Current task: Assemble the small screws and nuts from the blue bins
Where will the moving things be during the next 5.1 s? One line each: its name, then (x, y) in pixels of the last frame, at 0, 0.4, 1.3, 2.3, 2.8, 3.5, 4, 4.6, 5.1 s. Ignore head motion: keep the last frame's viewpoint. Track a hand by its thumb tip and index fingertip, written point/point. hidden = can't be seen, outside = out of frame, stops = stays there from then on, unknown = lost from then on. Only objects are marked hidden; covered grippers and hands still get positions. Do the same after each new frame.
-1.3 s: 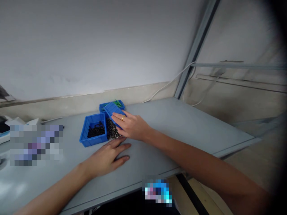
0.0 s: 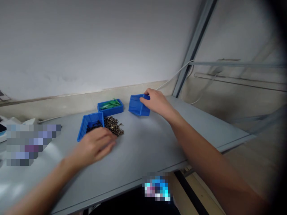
blue plastic bin: (139, 105) (138, 111) (134, 118) (133, 118) (133, 118) (133, 118) (134, 118) (136, 116) (137, 118)
blue plastic bin: (91, 127) (92, 129) (95, 125) (101, 120) (103, 118) (102, 115) (78, 120) (85, 125) (83, 126)
pile of small black screws: (94, 127) (94, 129) (96, 126) (108, 120) (114, 121) (117, 123) stops
left hand: (112, 142)/(116, 139) (87, 125)/(82, 133) (91, 117)/(88, 119) (109, 106)/(105, 106) (113, 107)/(110, 105) (112, 102)/(109, 100) (72, 111)/(71, 111) (79, 122)/(76, 117) (77, 122)/(74, 117)
right hand: (142, 98)/(144, 97) (144, 110)/(144, 106) (142, 120)/(137, 113) (142, 120)/(137, 114) (141, 120)/(137, 114) (141, 120)/(137, 115) (144, 119)/(139, 115) (145, 116)/(141, 111) (119, 101)/(121, 102)

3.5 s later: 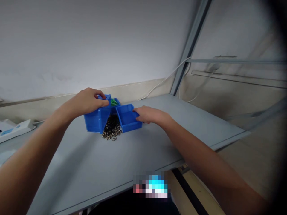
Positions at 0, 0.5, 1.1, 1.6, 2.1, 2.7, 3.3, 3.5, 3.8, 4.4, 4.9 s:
blue plastic bin: (98, 115) (73, 121) (81, 126) (79, 126) (79, 127) (79, 127) (80, 127) (79, 127) (79, 127) (80, 127) (74, 127)
blue plastic bin: (113, 106) (113, 106) (113, 106) (107, 108) (106, 108) (107, 111) (105, 109) (106, 108) (102, 108) (104, 102) (103, 104)
bunch of green plastic packets: (114, 103) (114, 103) (114, 103) (107, 104) (107, 105) (107, 107) (106, 106) (106, 106) (103, 107) (107, 111) (110, 117)
left hand: (107, 102)/(105, 100) (67, 112)/(67, 112) (75, 123)/(72, 118) (73, 123)/(70, 118) (73, 123)/(70, 118) (74, 123)/(70, 118) (74, 123)/(70, 118) (74, 123)/(71, 118) (73, 123)/(70, 118) (75, 122)/(71, 117) (114, 138)/(115, 131)
right hand: (138, 119)/(134, 115) (141, 118)/(136, 114) (142, 115)/(138, 110) (116, 101)/(118, 102) (119, 105)/(119, 105) (119, 108)/(121, 108) (117, 105)/(119, 105) (115, 103)/(117, 102) (114, 103)/(116, 102) (117, 102)/(119, 101) (117, 104)/(120, 101)

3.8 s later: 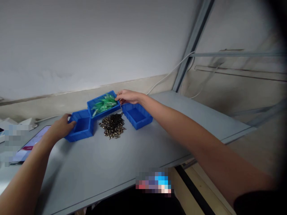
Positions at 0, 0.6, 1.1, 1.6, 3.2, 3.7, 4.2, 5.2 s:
blue plastic bin: (137, 116) (137, 116) (137, 116) (137, 116) (137, 116) (137, 116) (137, 112) (135, 111)
blue plastic bin: (104, 105) (105, 99) (105, 101) (106, 101) (106, 100) (106, 105) stops
bunch of green plastic packets: (104, 104) (109, 109) (112, 114) (112, 123) (117, 127) (117, 127) (115, 126) (115, 126)
left hand: (75, 121)/(71, 116) (76, 120)/(72, 115) (117, 135)/(117, 128) (133, 171)/(135, 143) (118, 125)/(114, 116) (114, 122)/(110, 113) unknown
right hand: (115, 100)/(118, 99) (118, 99)/(121, 97) (119, 101)/(122, 98) (120, 103)/(119, 101) (117, 98)/(119, 98) (114, 100)/(115, 99) (133, 120)/(130, 115) (118, 109)/(113, 106)

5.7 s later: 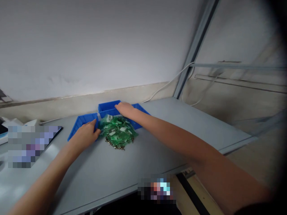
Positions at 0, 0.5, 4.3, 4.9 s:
right hand: (121, 109)/(118, 110) (124, 110)/(123, 108) (122, 130)/(124, 128) (121, 133)/(125, 131)

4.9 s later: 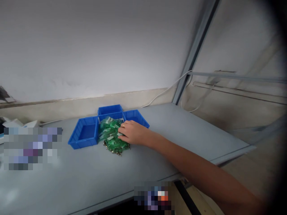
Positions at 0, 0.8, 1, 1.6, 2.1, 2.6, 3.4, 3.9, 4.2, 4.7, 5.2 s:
right hand: (119, 137)/(123, 136) (119, 135)/(123, 136) (119, 133)/(121, 134) (117, 129)/(115, 129) (115, 136)/(112, 136) (114, 136)/(113, 137) (114, 134)/(114, 134) (123, 118)/(121, 121) stops

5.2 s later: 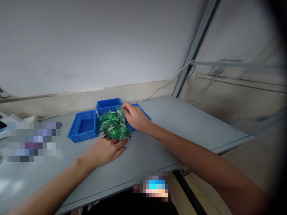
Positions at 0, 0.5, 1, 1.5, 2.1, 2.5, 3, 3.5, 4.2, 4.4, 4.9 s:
small green plastic packet: (121, 113) (120, 136) (116, 153) (119, 154) (118, 158) (117, 167) (117, 163) (118, 158) (120, 156) (120, 157) (119, 159)
left hand: (124, 148)/(128, 140) (108, 149)/(110, 143) (115, 159)/(112, 172) (115, 163)/(115, 174) (115, 164)/(112, 173) (119, 170)/(116, 176) (117, 166)/(117, 160) (117, 164)/(114, 171) (117, 167)/(116, 153) (117, 164)/(113, 148) (120, 169)/(118, 152)
right hand: (124, 110)/(121, 112) (124, 130)/(119, 132) (133, 150)/(127, 154) (125, 154)/(121, 151) (126, 153)/(126, 156) (124, 163)/(118, 163) (124, 160)/(122, 163) (126, 152)/(131, 154) (123, 161)/(121, 164) (124, 162)/(123, 164) (123, 166)/(122, 163)

